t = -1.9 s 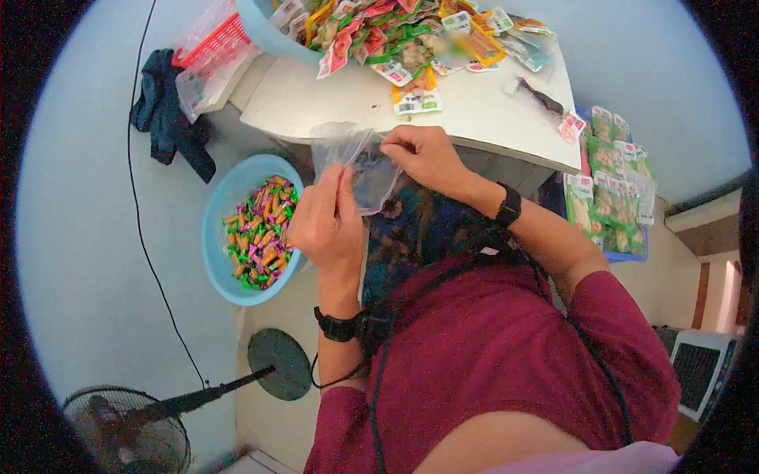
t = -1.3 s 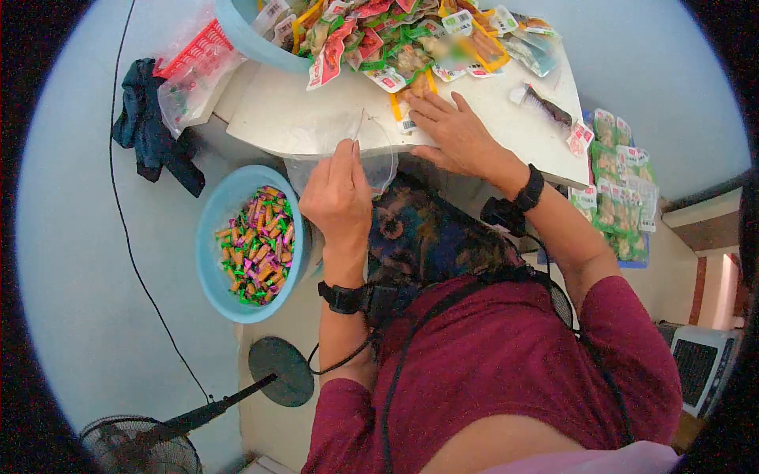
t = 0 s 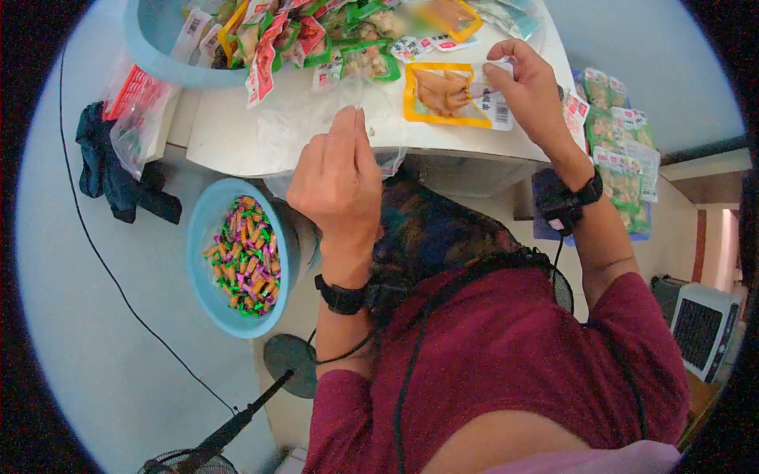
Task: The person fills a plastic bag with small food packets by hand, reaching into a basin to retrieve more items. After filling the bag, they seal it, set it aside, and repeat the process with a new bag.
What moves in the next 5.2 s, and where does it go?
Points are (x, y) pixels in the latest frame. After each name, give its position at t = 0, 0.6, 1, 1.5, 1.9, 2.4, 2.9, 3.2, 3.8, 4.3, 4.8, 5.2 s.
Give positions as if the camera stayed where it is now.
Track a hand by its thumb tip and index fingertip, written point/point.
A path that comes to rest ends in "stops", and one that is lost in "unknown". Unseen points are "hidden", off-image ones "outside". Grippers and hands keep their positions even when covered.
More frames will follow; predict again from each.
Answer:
clear zip bag: (323, 124) (316, 114) (326, 115) (337, 107) (344, 109) (326, 106) (331, 108) (334, 112) (334, 110) (344, 113) stops
yellow-edged snack packet: (457, 95) (483, 100) (504, 79) (468, 98) (379, 100) (327, 122) (321, 128) stops
yellow-edged snack packet: (452, 17) (452, 17) (452, 17) (452, 17) (452, 17) (452, 17) (452, 17) (439, 8) (443, 29) (449, 56) (431, 57) (455, 40)
left hand: (359, 118)/(352, 110) (362, 106)/(359, 101) (378, 100)/(372, 93) (396, 85)/(392, 86) (424, 91)/(420, 81) (399, 96)/(392, 88) (384, 106)/(370, 91) (404, 125)/(375, 98) (387, 135)/(380, 129) (381, 137)/(376, 133) (382, 134)/(375, 129) (377, 133)/(369, 122)
right hand: (483, 72)/(487, 72) (527, 124)/(507, 89) (540, 65)/(525, 77) (511, 97)/(490, 82) (429, 117)/(412, 107) (365, 121)/(360, 118) (407, 85)/(404, 88) (459, 12)/outside (448, 28)/(472, 32) (490, 42)/(441, 31) (466, 40)/(445, 36) (467, 20)/(472, 27)

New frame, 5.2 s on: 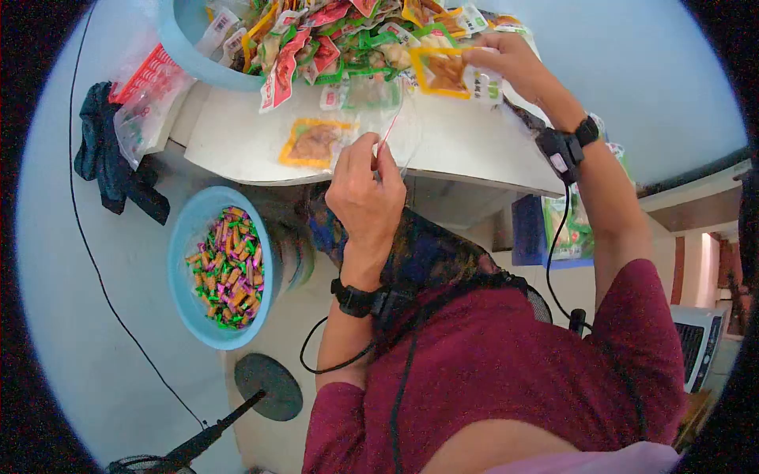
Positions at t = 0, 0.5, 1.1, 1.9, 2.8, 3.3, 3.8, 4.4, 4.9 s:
clear zip bag: (352, 127) (338, 127) (326, 135) (324, 128) (329, 128) (347, 126) (341, 119) (341, 123) (337, 125)
yellow-edged snack packet: (454, 73) (455, 125) (363, 133) (320, 141) (304, 153) stops
yellow-edged packet of snack strips: hidden hidden hidden hidden hidden (458, 17) (451, 18) (497, 13) (483, 60)
left hand: (381, 148)/(375, 138) (385, 141)/(378, 125) (381, 139)/(372, 123) (378, 148)/(373, 132) (371, 140)/(368, 128) (371, 141)/(365, 119) stops
right hand: (467, 56)/(470, 63) (483, 84)/(471, 90) (398, 106)/(380, 109) (359, 130)/(348, 121) (361, 153)/(349, 137) (475, 16)/(481, 15) (460, 18)/(471, 16) (516, 7)/(513, 7) (514, 51)/(501, 46)

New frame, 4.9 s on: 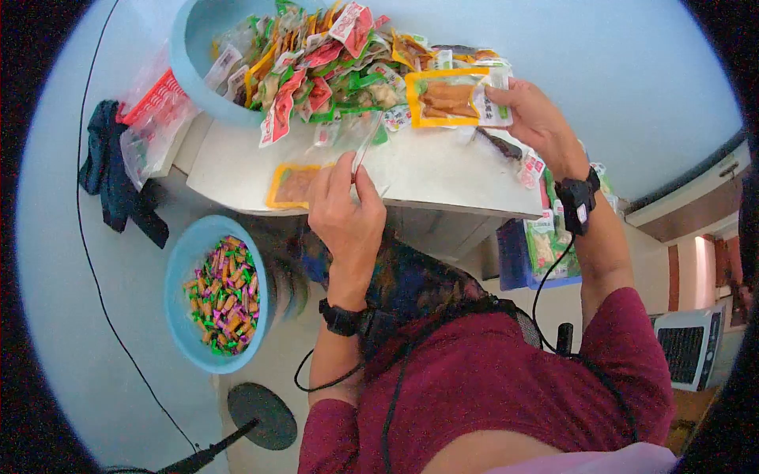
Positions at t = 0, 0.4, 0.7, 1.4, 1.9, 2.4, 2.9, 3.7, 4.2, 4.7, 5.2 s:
yellow-edged packet of snack strips: (458, 97) (410, 162) (362, 160) (310, 150) stops
yellow-edged snack packet: (417, 53) (417, 53) (417, 53) (417, 53) (417, 53) (417, 53) (413, 52) (414, 53) (421, 167) (421, 163) (427, 162)
right hand: (485, 86)/(475, 82) (435, 147)/(420, 139) (395, 145)/(378, 143) (337, 144)/(338, 144) (331, 150)/(342, 150) (354, 153)/(353, 151) (427, 61)/(430, 63) (427, 61)/(429, 57) (423, 157)/(429, 148) (431, 158)/(428, 126) (439, 133)/(438, 120)

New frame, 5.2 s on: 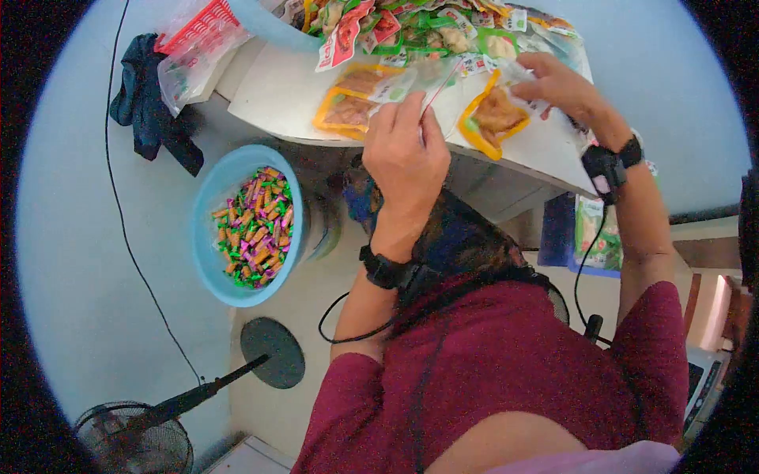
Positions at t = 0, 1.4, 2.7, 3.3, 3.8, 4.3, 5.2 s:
clear zip bag: (385, 101) (384, 96) (393, 109) (391, 110) (380, 148) (474, 294) (499, 276)
yellow-edged snack packet: (351, 115) (351, 115) (351, 115) (360, 117) (395, 193) (438, 293) hidden
yellow-edged snack packet: (496, 114) (397, 88) (381, 83) (382, 84) (434, 165) (497, 284) hidden
left hand: (424, 110)/(420, 94) (434, 112)/(427, 94) (432, 199)/(449, 179) (429, 180)/(430, 157) (306, 205)/(303, 196) (361, 306)/(363, 304) (467, 274)/(466, 273)
right hand: (514, 86)/(512, 73) (437, 111)/(418, 102) (481, 93)/(473, 82) (481, 86)/(468, 82) (488, 110)/(486, 100) (549, 244)/(548, 232) (515, 264)/(506, 246)

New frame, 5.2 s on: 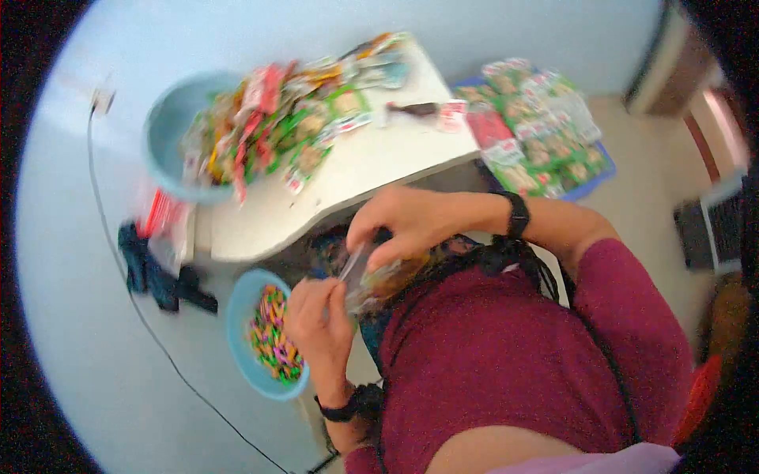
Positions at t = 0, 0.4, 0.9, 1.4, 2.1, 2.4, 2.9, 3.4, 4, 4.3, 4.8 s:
clear zip bag: (382, 275) (378, 283) (374, 283) (357, 287) (379, 284) (386, 295) (502, 131) (561, 168) (558, 171) stops
yellow-edged snack packet: hidden hidden hidden hidden hidden hidden (489, 146) (551, 173) (548, 176) stops
yellow-edged snack packet: hidden hidden hidden hidden hidden hidden (529, 120) (576, 165) (572, 174) (569, 177) hidden
left hand: (339, 286)/(336, 286) (335, 289)/(336, 289) (329, 301)/(326, 303) (319, 306)/(318, 309) (376, 288)/(380, 284) (377, 292)/(382, 283) (359, 291)/(374, 292) (361, 282)/(374, 285) stops
right hand: (372, 260)/(360, 253) (363, 263)/(363, 260) (363, 257)/(366, 260) (384, 278)/(380, 278) (411, 279)/(354, 228) (404, 281)/(390, 271) (524, 96)/(518, 103) (572, 151)/(571, 151) (565, 183)/(564, 181) (559, 183)/(560, 178) (558, 177)/(557, 178)

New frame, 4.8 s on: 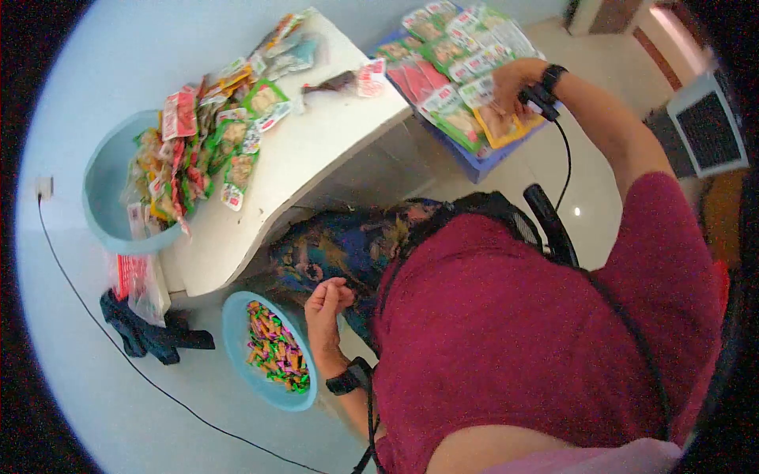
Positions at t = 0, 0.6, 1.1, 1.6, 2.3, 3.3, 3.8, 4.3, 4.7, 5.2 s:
clear zip bag: (500, 109) (479, 100) stops
crumpled clear zip bag: (131, 194) (131, 194) (131, 194) (131, 194) (131, 185) (204, 210) (209, 222) (215, 223) (226, 217) (251, 223)
left hand: (331, 283)/(342, 280) (333, 296)/(343, 293) (313, 279)/(325, 277) (212, 255)/(217, 249) (130, 191)/(126, 200) (178, 241)/(173, 230) (183, 281)/(196, 258) (206, 267)/(218, 257) (219, 274)/(232, 272) (214, 280)/(230, 268)
right hand: (507, 112)/(506, 114) (437, 40)/(438, 35) (268, 4)/(267, 6) (187, 121)/(190, 124) (202, 129)/(206, 137) (194, 155)/(199, 175) (200, 156)/(200, 164) (208, 165)/(200, 167) (206, 149)/(201, 151) (204, 175)/(202, 181)

